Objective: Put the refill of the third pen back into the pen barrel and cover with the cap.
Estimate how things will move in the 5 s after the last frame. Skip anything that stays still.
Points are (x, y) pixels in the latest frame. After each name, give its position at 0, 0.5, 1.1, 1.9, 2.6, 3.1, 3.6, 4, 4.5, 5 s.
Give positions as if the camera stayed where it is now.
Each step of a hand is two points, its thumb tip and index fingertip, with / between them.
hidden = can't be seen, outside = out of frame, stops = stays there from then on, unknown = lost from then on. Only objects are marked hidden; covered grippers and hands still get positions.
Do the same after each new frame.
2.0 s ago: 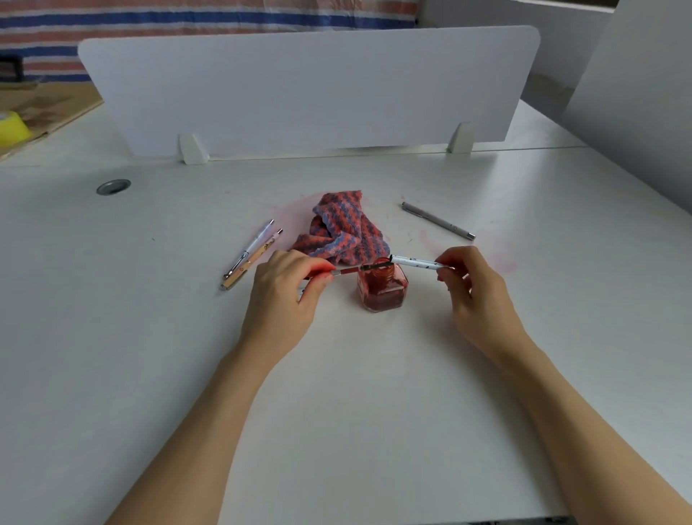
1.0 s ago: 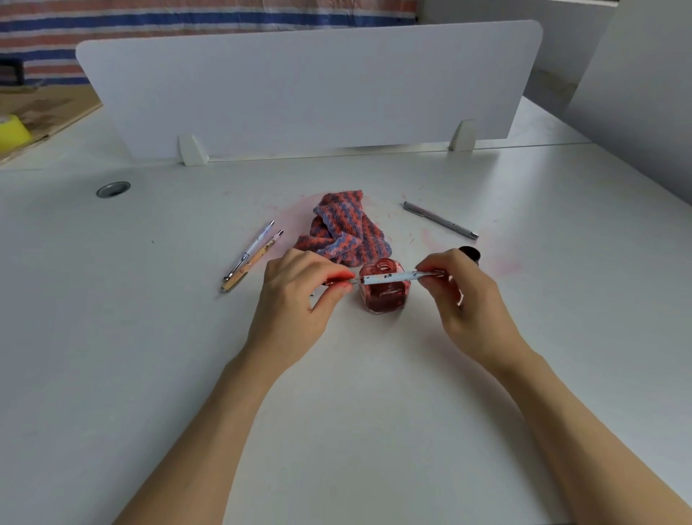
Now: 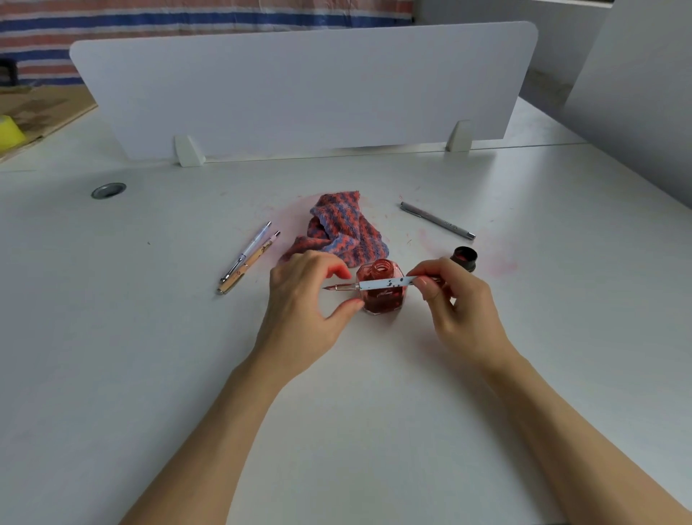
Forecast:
white patterned pen (barrel): (388, 284) (387, 283) (387, 285) (387, 287) (398, 273) (392, 281) (384, 281) (385, 274) (272, 235) (282, 241)
patterned pen's refill with nib: (343, 287) (345, 287) (344, 290) (354, 290) (354, 271) (351, 281) hidden hidden hidden hidden
white patterned pen cap: (304, 293) (304, 293) (304, 293) (304, 293) (304, 293) (322, 283) (341, 282) (345, 277) (292, 272) (261, 269)
silver-gray pen (barrel): (451, 227) (451, 227) (451, 227) (451, 227) (451, 227) (451, 227) (451, 227) (451, 227) (451, 227) (432, 187)
silver-gray pen cap: (414, 210) (414, 210) (414, 210) (414, 210) (414, 210) (414, 210) (414, 210) (414, 210) (414, 210) (410, 192)
left hand: (362, 294)/(348, 273) (351, 281)/(342, 275) (355, 287)/(348, 275) (354, 286)/(354, 285) (322, 293)/(305, 267) (311, 283)/(316, 277) (332, 280)/(344, 271) (335, 270)/(343, 264) (243, 264)/(238, 271) (263, 266)/(248, 247)
right hand: (416, 273)/(407, 274) (419, 275)/(408, 275) (418, 274)/(406, 276) (417, 274)/(409, 278) (429, 271)/(422, 279) (418, 278)/(414, 278) (413, 274)/(405, 277) (420, 264)/(405, 269) (451, 218)/(457, 203) (451, 209)/(452, 205)

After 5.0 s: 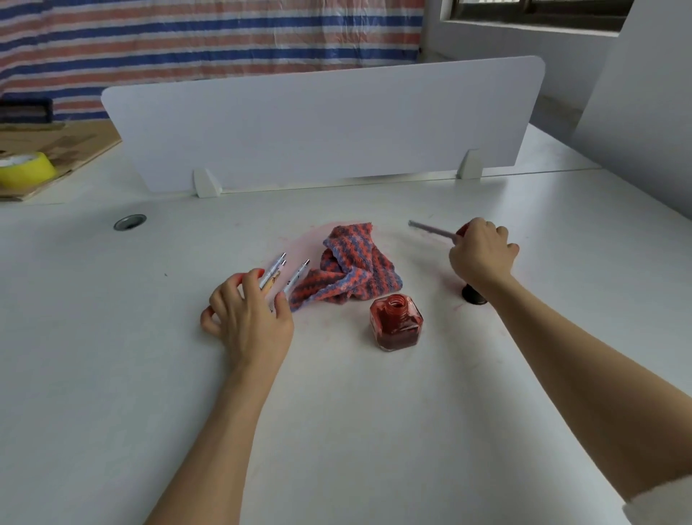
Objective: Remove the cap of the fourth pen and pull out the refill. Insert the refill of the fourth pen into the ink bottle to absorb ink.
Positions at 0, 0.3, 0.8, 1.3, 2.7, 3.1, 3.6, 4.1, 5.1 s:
white patterned pen cap: (275, 304) (271, 308) (266, 316) stops
silver-gray pen (barrel): (448, 235) (436, 249) (411, 364) (404, 371) (422, 358) (425, 352) (424, 346) (449, 317) (439, 329)
silver-gray pen cap: (423, 226) (386, 221) (374, 349) hidden hidden hidden hidden hidden hidden
gray pen's refill with nib and black end: hidden hidden hidden hidden (378, 346) (378, 344) (378, 343) (391, 328) (418, 302)
left hand: (276, 299)/(261, 280) (322, 292)/(303, 259) (378, 343)/(378, 333) (385, 349)/(384, 342) (379, 336)/(364, 340) (379, 335)/(365, 338) (377, 334)/(365, 336) (366, 324)/(355, 332) (398, 327)/(371, 321)
right hand: (464, 240)/(465, 235) (433, 245)/(434, 235) (411, 343)/(404, 331) (414, 346)/(411, 343) (433, 328)/(420, 326) (445, 313)/(425, 325) (446, 313)/(426, 326) (478, 302)/(464, 292) (448, 276)/(444, 266)

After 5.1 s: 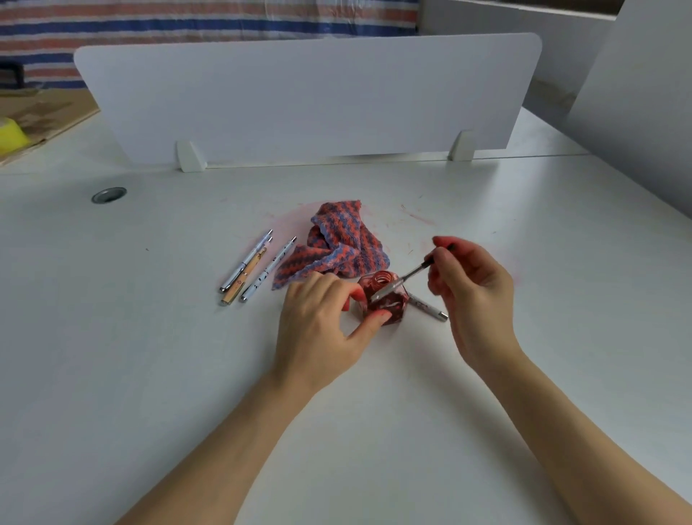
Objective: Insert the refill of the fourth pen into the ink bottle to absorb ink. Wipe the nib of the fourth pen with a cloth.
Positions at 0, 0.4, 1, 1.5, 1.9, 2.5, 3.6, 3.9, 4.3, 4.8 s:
gray pen's refill with nib and black end: (404, 278) (405, 255) (395, 269) (397, 271) (396, 271) (397, 270) (397, 224) (389, 218) (380, 218) (361, 224)
red and blue cloth: (337, 244) (337, 244) (337, 244) (337, 244) (337, 244) (337, 244) (345, 240) (351, 236) stops
left hand: (383, 302)/(357, 297) (392, 317)/(360, 275) (390, 319)/(360, 275) (390, 322)/(359, 274) (388, 325)/(357, 273) (387, 326)/(356, 273) (332, 268)/(324, 268) (348, 237)/(340, 240) (348, 238)/(354, 231) (346, 240)/(341, 225)
right hand: (435, 253)/(431, 241) (419, 233)/(412, 208) (395, 266)/(388, 229) (395, 268)/(383, 247) (398, 265)/(384, 248) (406, 255)/(391, 248) (433, 195)/(422, 186) (421, 192)/(411, 182) (414, 191)/(405, 186) (395, 200)/(383, 198)

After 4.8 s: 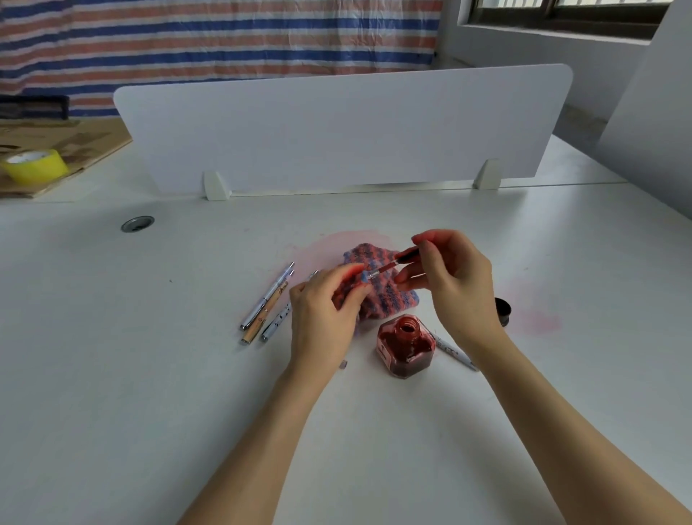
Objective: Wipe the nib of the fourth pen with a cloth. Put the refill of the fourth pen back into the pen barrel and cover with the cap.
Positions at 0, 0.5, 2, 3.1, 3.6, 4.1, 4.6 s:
silver-gray pen (barrel): (455, 354) (455, 354) (455, 354) (455, 354) (452, 327) stops
gray pen's refill with nib and black end: (388, 266) (386, 273) (418, 263) (391, 260) (381, 320) (390, 331) (383, 326)
left hand: (371, 282)/(366, 265) (359, 279)/(358, 275) (322, 240)/(325, 242) (364, 266)/(363, 260) (355, 326)/(357, 318) (361, 330)/(367, 319) (355, 325)/(362, 315)
right hand: (424, 242)/(412, 240) (393, 268)/(388, 264) (425, 256)/(422, 261) (447, 274)/(447, 252) (467, 325)/(470, 328) (470, 325)/(466, 319) (472, 324)/(467, 318)

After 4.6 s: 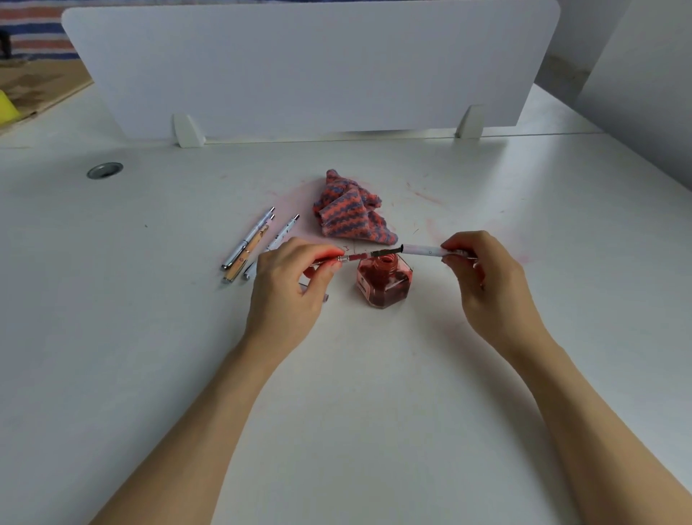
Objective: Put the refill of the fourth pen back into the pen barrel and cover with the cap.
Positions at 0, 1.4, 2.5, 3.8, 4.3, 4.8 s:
silver-gray pen (barrel): (431, 251) (393, 272) (387, 276) (388, 282) (380, 278) (383, 262)
silver-gray pen cap: (323, 296) (323, 296) (323, 296) (314, 283) (336, 277) (343, 263)
gray pen's refill with nib and black end: (362, 255) (349, 270) (346, 275) (348, 283) hidden hidden
left hand: (336, 254)/(342, 247) (364, 275)/(361, 246) (354, 276)/(345, 265) (306, 280)/(305, 279) (327, 269)/(323, 274) (328, 250)/(332, 256)
right hand: (447, 254)/(443, 249) (424, 268)/(411, 263) (418, 270)/(405, 265) (411, 277)/(404, 275) (405, 274)/(395, 272) (418, 251)/(401, 257)

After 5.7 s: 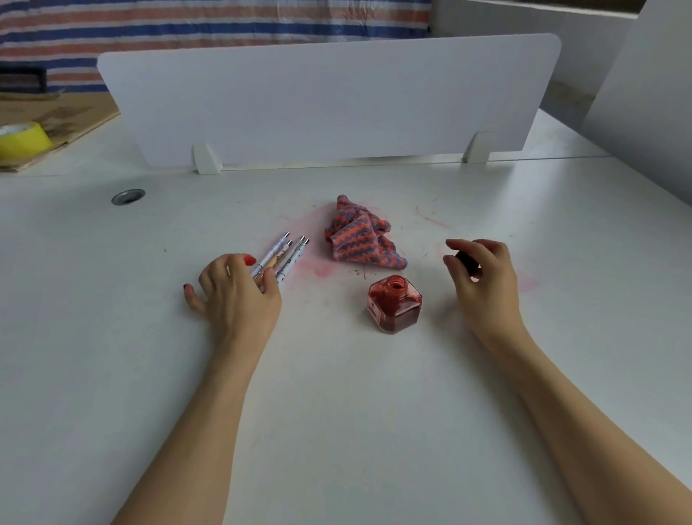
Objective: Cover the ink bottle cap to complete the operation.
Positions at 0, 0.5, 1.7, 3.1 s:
silver-gray pen cap: (290, 291) (259, 291) stops
black bottle cap: (468, 264) (408, 266) (400, 280) (401, 278)
left hand: (263, 273)/(250, 270) (399, 327)/(367, 291) (392, 321)/(375, 293) (392, 319)/(377, 288)
right hand: (449, 257)/(446, 240) (408, 269)/(418, 260) (398, 281)/(378, 263) (388, 279)/(385, 261)

